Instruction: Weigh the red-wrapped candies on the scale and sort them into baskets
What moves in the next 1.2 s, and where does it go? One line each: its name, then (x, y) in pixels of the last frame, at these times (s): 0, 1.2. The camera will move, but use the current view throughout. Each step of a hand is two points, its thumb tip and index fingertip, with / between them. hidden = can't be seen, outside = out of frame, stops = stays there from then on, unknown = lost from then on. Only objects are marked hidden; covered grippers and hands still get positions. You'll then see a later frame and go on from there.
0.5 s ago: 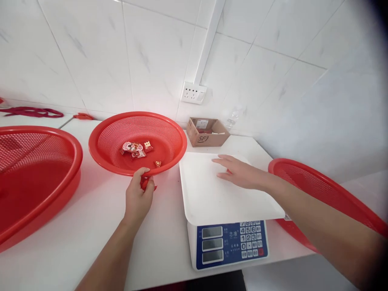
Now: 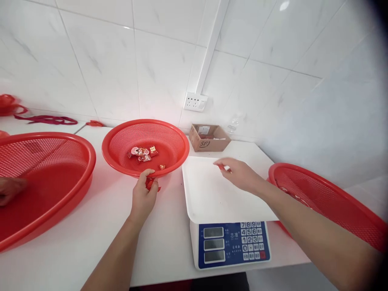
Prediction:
red-wrapped candy: (152, 184) (224, 188)
left hand: (157, 179)/(154, 173) (225, 172)/(227, 170)
right hand: (223, 168)/(212, 163) (260, 207)/(247, 196)

